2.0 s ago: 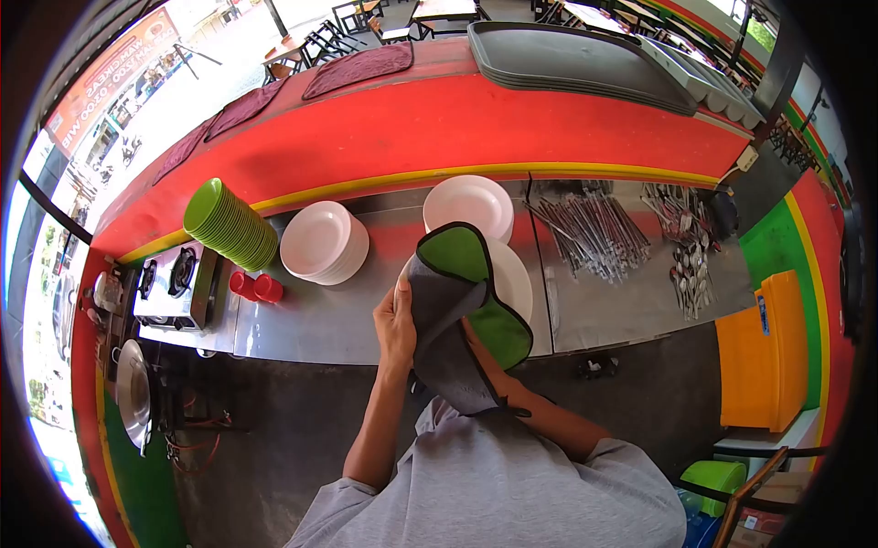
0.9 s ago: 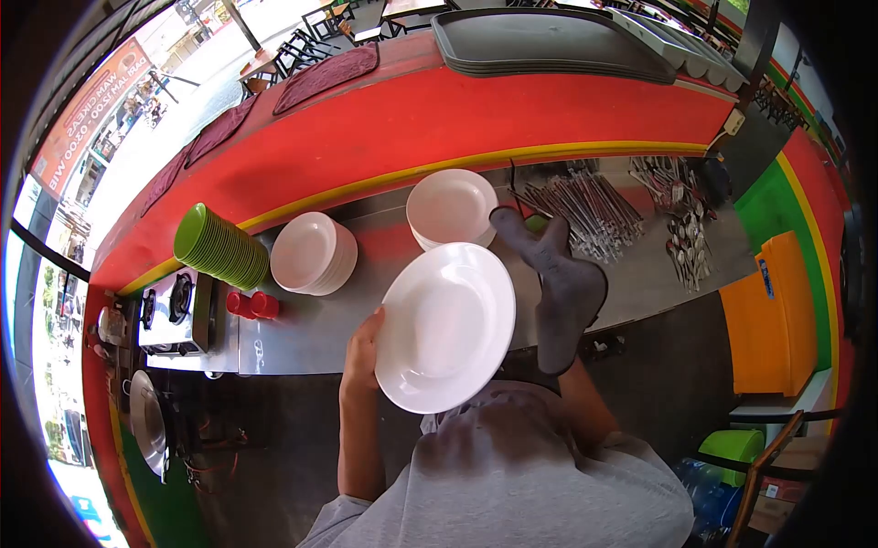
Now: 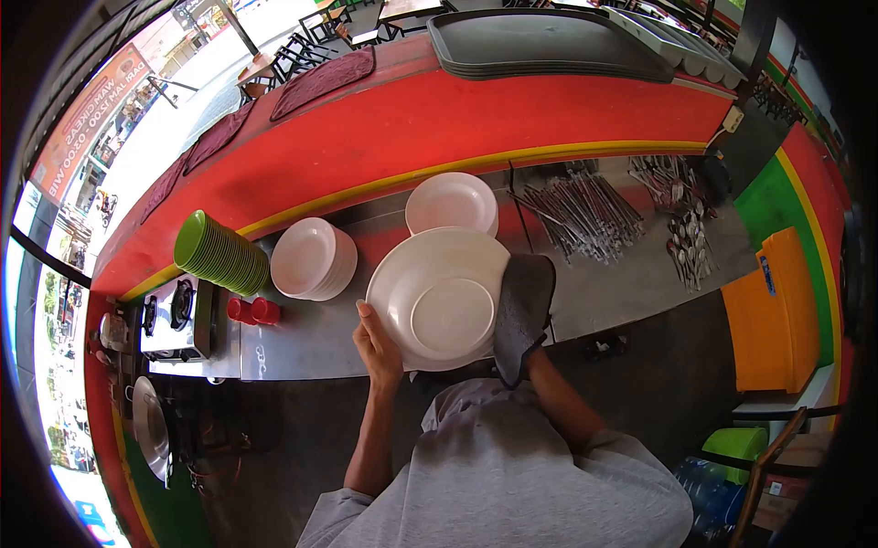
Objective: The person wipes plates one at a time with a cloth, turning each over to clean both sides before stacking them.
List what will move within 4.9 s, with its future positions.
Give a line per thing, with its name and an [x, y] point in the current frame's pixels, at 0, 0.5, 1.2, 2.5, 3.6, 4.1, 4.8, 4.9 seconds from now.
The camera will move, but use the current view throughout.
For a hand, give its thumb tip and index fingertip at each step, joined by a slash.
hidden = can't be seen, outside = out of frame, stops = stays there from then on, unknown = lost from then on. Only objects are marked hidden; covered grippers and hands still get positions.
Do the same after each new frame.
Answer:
gray and green cloth: [524, 312] [464, 301] [493, 311] [481, 297] [470, 316] [427, 310] [337, 350] [344, 353]
white plate: [440, 299] [451, 335] [429, 286] [451, 302] [416, 293] [396, 316] [322, 347] [322, 349]
left hand: [360, 307]/[393, 305] [398, 297]/[419, 319] [345, 302]/[380, 291] [376, 296]/[409, 313] [339, 311]/[375, 302] [334, 313]/[367, 331] [274, 339]/[300, 363] [270, 341]/[296, 364]
right hand: [492, 315]/[496, 294] [437, 317]/[427, 283] [469, 338]/[475, 303] [476, 299]/[475, 271] [449, 334]/[454, 295] [414, 312]/[412, 270] [326, 352]/[318, 317] [333, 345]/[332, 307]

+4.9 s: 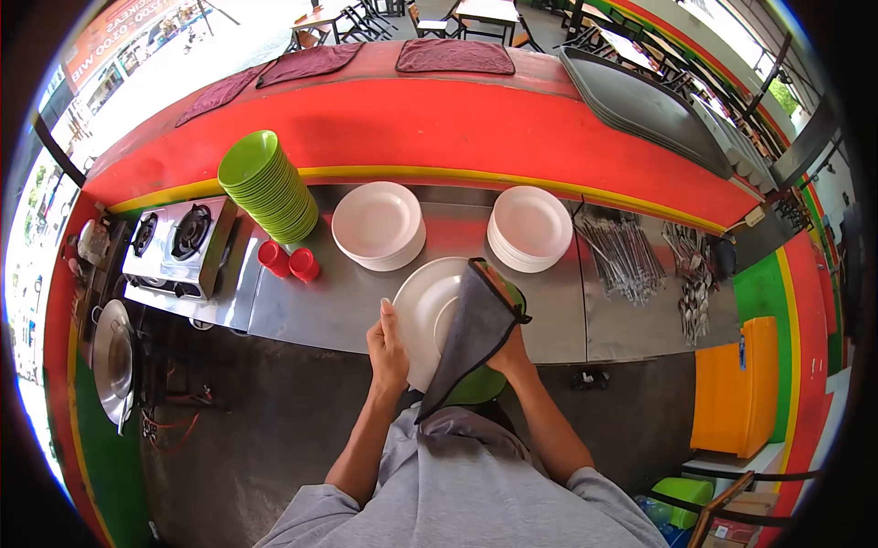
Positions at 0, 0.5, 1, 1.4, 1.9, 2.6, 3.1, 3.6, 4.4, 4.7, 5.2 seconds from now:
gray and green cloth: [476, 333] [474, 370] [500, 354] [478, 364] [501, 349] [505, 303] [422, 257] [407, 246] [403, 242] [430, 254] [568, 281]
white plate: [450, 325] [430, 321] [434, 328] [416, 334] [435, 319] [435, 295] [374, 246] [372, 232] [377, 216] stops
left hand: [383, 305]/[405, 336] [350, 308]/[381, 309] [363, 299]/[383, 311] [365, 306]/[391, 288] [379, 300]/[386, 279] [379, 280]/[382, 267] [329, 229]/[331, 221] [335, 211]/[336, 204] [338, 211]/[336, 201] [334, 209]/[334, 204] [443, 194]/[453, 189]
right hand: [465, 323]/[473, 284] [457, 345]/[489, 316] [479, 340]/[492, 314] [457, 354]/[468, 333] [473, 330]/[491, 310] [502, 275]/[490, 276] [425, 226]/[419, 236] [417, 210]/[408, 223] [409, 211]/[407, 214] [427, 222]/[432, 226] [568, 256]/[580, 247]

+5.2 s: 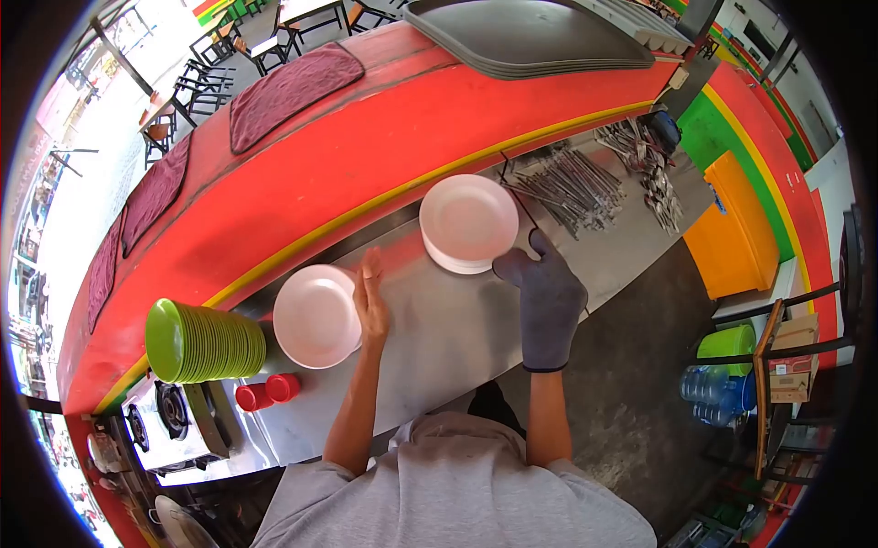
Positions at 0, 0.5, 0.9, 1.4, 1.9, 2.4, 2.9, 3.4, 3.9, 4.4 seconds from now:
gray and green cloth: [547, 300] [552, 254] [538, 237] [539, 236] [546, 270] [465, 317] [427, 380] [430, 381] [427, 397] [430, 397]
white plate: [469, 218] [469, 218] [469, 217] [470, 220] [446, 241] [436, 320] [408, 358] [410, 381] [411, 391] [413, 388]
left hand: [364, 272]/[369, 251] [425, 238]/[419, 230] [433, 235]/[419, 228] [437, 237]/[418, 232] [394, 271]/[397, 252] [382, 337]/[402, 326] [343, 384]/[365, 366] [344, 412]/[372, 402] [349, 423]/[377, 412] [349, 428]/[376, 409]
right hand: [535, 273]/[543, 254] [548, 222]/[548, 222] [530, 199]/[525, 205] [528, 194]/[533, 203] [543, 228]/[533, 227] [429, 357]/[426, 326] [392, 437]/[390, 406] [399, 412]/[410, 372] [390, 441]/[388, 407] [397, 431]/[397, 404]

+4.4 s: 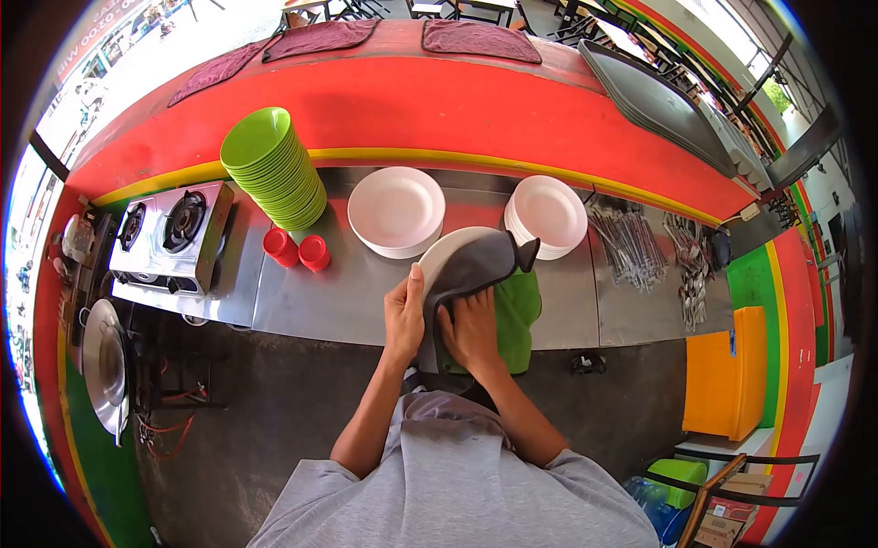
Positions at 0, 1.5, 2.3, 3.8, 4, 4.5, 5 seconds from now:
gray and green cloth: [487, 290] [456, 288] [449, 299] [448, 273] [442, 265] [458, 297] [455, 315]
white plate: [468, 285] [444, 278] [446, 285] [443, 314] [436, 311] [423, 284] [432, 266]
left hand: [414, 267]/[437, 274] [386, 263]/[405, 293] [382, 270]/[409, 289] [381, 274]/[407, 292] [376, 276]/[397, 298] [350, 265]/[363, 296] [352, 277]/[379, 289]
right hand: [438, 307]/[452, 284] [432, 307]/[443, 277] [410, 344]/[407, 315] [397, 301]/[393, 267] [407, 276]/[412, 240] [471, 280]/[468, 269] [464, 294]/[470, 283]

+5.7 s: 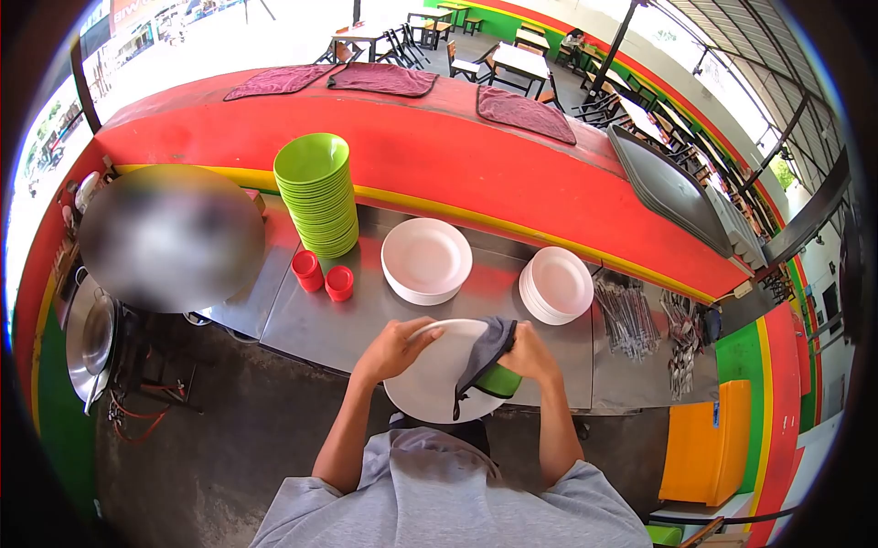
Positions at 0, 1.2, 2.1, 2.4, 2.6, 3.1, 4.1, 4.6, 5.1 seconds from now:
gray and green cloth: [490, 362] [472, 354] [483, 373] [481, 372] [473, 367] [483, 361] [474, 372] [522, 362] [553, 336]
white plate: [444, 370] [455, 336] [453, 361] [451, 378] [449, 378] [453, 348] [452, 337] [491, 354] [535, 344]
left hand: [442, 333]/[440, 330] [393, 312]/[403, 328] [425, 316]/[428, 321] [448, 330]/[446, 333] [455, 332]/[452, 333] [404, 305]/[417, 318] [388, 316]/[410, 318] [464, 315]/[459, 326] [535, 305]/[522, 313]
right hand: [489, 352]/[489, 337] [492, 330]/[495, 323] [490, 352]/[497, 341] [473, 351]/[489, 339] [464, 346]/[478, 331] [491, 333]/[494, 327] [484, 349]/[489, 347] [522, 337]/[528, 336] [542, 314]/[553, 310]

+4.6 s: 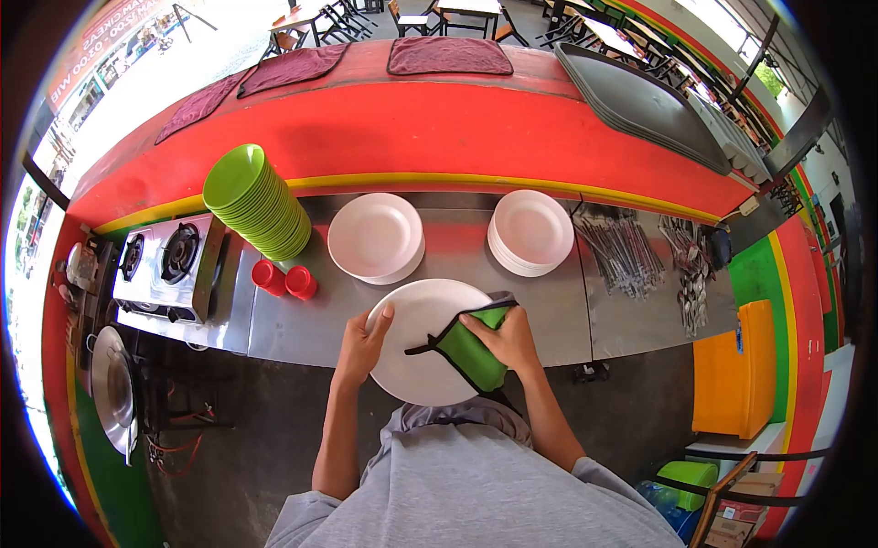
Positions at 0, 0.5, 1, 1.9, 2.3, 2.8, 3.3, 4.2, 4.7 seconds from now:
gray and green cloth: [471, 344] [506, 308] [539, 296] [553, 303] [513, 291] [470, 287] [421, 283] [402, 283] [403, 290]
white plate: [432, 341] [482, 322] [511, 282] [522, 314] [500, 321] [435, 290] [378, 253] [369, 245] [373, 232]
left hand: [390, 306]/[397, 314] [470, 279]/[462, 288] [469, 256]/[471, 271] [495, 281]/[490, 287] [499, 275]/[497, 276] [388, 267]/[398, 275] [325, 262]/[340, 261] [325, 260]/[331, 257] [348, 263]/[340, 260]
right hand: [464, 317]/[476, 312] [486, 285]/[505, 275] [539, 265]/[540, 264] [531, 282]/[541, 275] [492, 294]/[504, 273] [456, 253]/[474, 257] [428, 251]/[435, 258] [411, 260]/[418, 267] [411, 268]/[418, 277]

